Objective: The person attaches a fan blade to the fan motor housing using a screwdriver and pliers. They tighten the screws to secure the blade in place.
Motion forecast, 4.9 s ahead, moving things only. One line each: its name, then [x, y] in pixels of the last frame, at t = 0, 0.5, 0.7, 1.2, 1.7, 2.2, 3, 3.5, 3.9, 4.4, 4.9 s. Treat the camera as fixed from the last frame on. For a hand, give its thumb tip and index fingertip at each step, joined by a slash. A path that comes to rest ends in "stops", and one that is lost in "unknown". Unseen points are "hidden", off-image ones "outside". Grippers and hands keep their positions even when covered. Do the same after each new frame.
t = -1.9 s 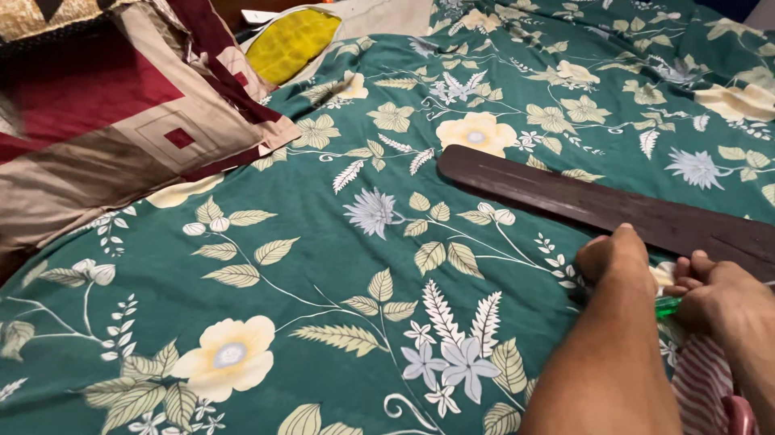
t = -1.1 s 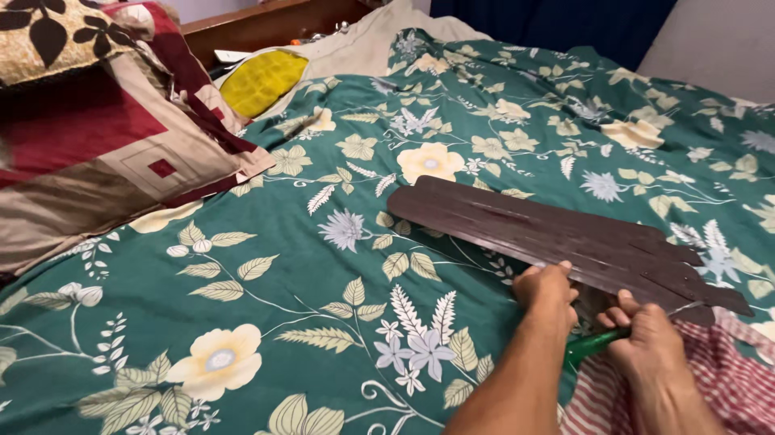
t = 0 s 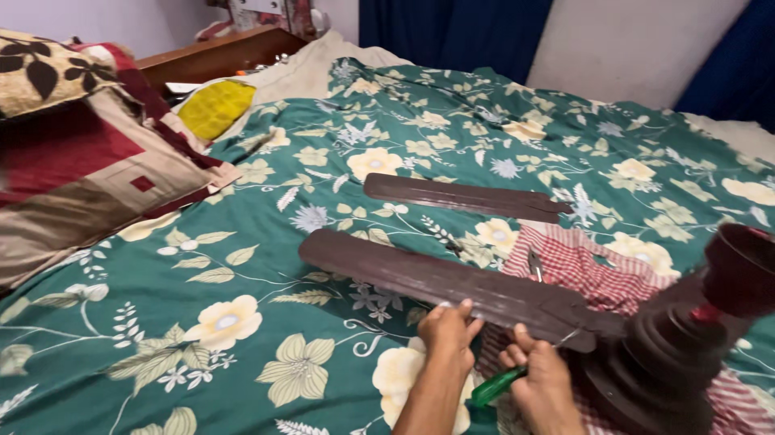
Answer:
brown fan blade: [451, 290] [441, 306] [436, 308] [431, 310] [422, 310] [418, 316] [415, 315] [415, 314] [410, 308] stops
green-handled screwdriver: [518, 373] [509, 389] [537, 396] [579, 332] [585, 333] [638, 402] outside outside outside stops
brown fan motor housing with downrod: [672, 344] [672, 344] [672, 344] [672, 344] [672, 344] [688, 355] [680, 363] [674, 361] [675, 365] [673, 369] [663, 369]
left hand: [466, 304]/[460, 299] [454, 322]/[454, 319] [454, 323]/[451, 319] [500, 349]/[488, 360] [571, 384]/[571, 323] [584, 392]/[575, 350] [587, 397]/[576, 354] [584, 393]/[574, 352] [579, 378]/[568, 343] [571, 375]/[562, 346] [572, 383]/[567, 352]
right hand: [518, 326]/[525, 332] [507, 343]/[506, 344] [510, 367]/[501, 369] [579, 331]/[582, 327] [576, 329]/[587, 329] [617, 354]/[603, 334] [638, 403]/[648, 410] [690, 415]/[701, 416] [669, 422]/outside [673, 422]/outside [678, 423]/outside

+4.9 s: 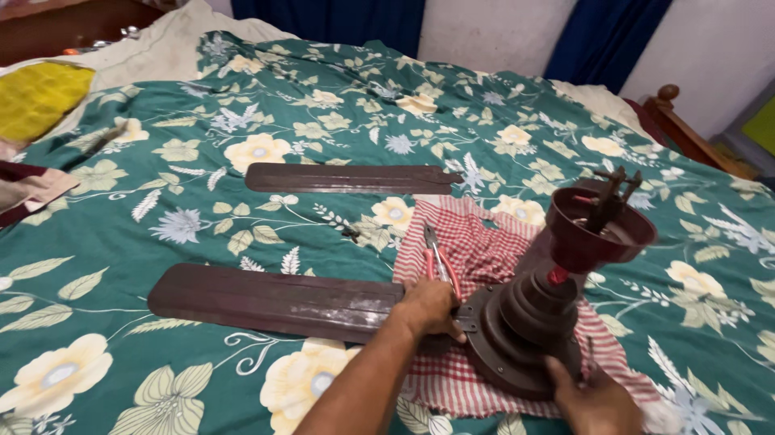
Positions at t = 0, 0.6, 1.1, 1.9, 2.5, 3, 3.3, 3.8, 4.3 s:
brown fan blade: [303, 306] [315, 305] [325, 303] stops
green-handled screwdriver: [592, 372] [486, 344] [497, 318] [434, 303] [386, 258] [389, 258] [391, 259] [390, 261] [400, 267]
left hand: [462, 343]/[456, 314] [463, 340]/[455, 310] [462, 294]/[433, 268] [376, 236]/[362, 226] [351, 238]/[340, 219] [352, 242]/[339, 219] [354, 244]/[343, 220] [356, 242]/[346, 218] [361, 244]/[351, 223]
right hand: [548, 356]/[577, 358] [473, 340]/[476, 308] [485, 326]/[479, 289] [410, 267]/[407, 262] [355, 235]/[362, 229] [359, 238]/[367, 229] [363, 240]/[368, 235] [360, 236]/[364, 242] [376, 240]/[377, 243]

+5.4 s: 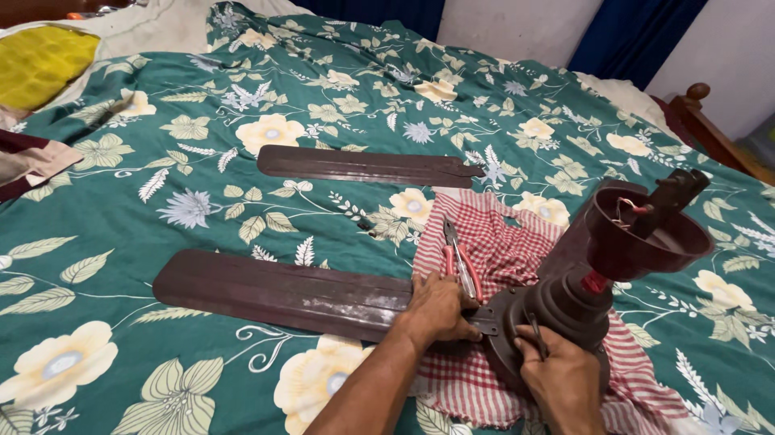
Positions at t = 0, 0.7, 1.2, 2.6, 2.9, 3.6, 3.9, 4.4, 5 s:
green-handled screwdriver: [544, 353] [518, 340] [507, 344] [505, 326] [505, 326] [502, 330] stops
right hand: [520, 340]/[523, 325] [505, 333]/[498, 320] [502, 334]/[494, 326] [481, 321]/[500, 321] [484, 322]/[500, 320] stops

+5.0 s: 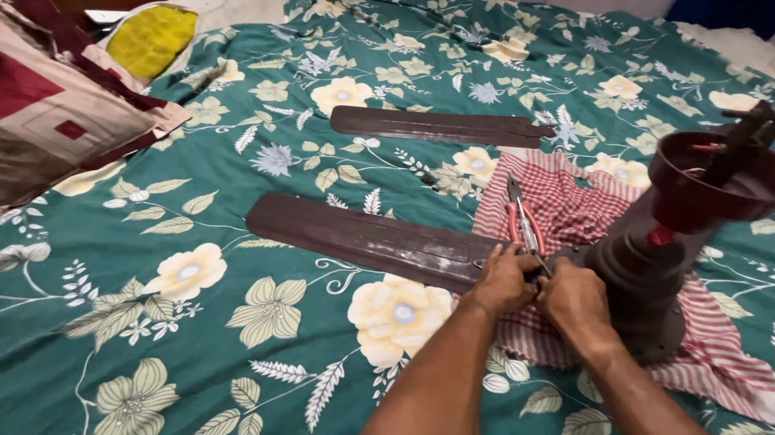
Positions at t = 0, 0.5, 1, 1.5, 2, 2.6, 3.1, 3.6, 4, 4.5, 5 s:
green-handled screwdriver: [558, 288] [554, 288] [554, 291] [558, 290] [565, 289] [566, 288] [564, 292] [574, 310] [569, 305] [568, 301] [559, 300]
left hand: [539, 286]/[538, 266] [541, 285]/[536, 269] [536, 288]/[538, 266] [546, 287]/[536, 257] [517, 227]/[522, 240] [525, 231]/[527, 233] [522, 232]/[526, 255] [530, 236]/[532, 260] stops
right hand: [543, 279]/[558, 274] [543, 278]/[555, 274] [548, 276]/[560, 273] [540, 279]/[560, 276] [544, 282]/[567, 291] [545, 287]/[567, 289] [541, 289]/[559, 286] [548, 288]/[560, 286] [544, 286]/[558, 285] [545, 287]/[558, 292] [545, 290]/[559, 282]

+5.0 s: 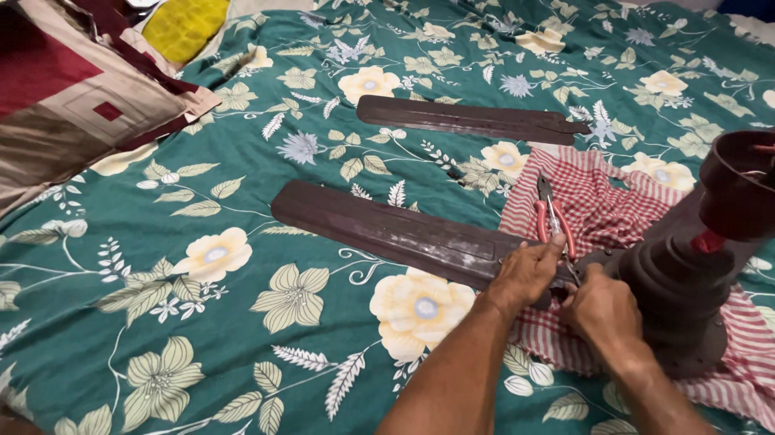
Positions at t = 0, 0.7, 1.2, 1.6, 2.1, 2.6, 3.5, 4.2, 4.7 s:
left hand: [558, 235]/[557, 258] [560, 240]/[559, 256] [561, 241]/[560, 255] [558, 240]/[558, 253] [558, 243]/[557, 258] [561, 262]/[561, 251] [558, 293]/[566, 272] [553, 295]/[563, 269] [560, 292]/[569, 264]

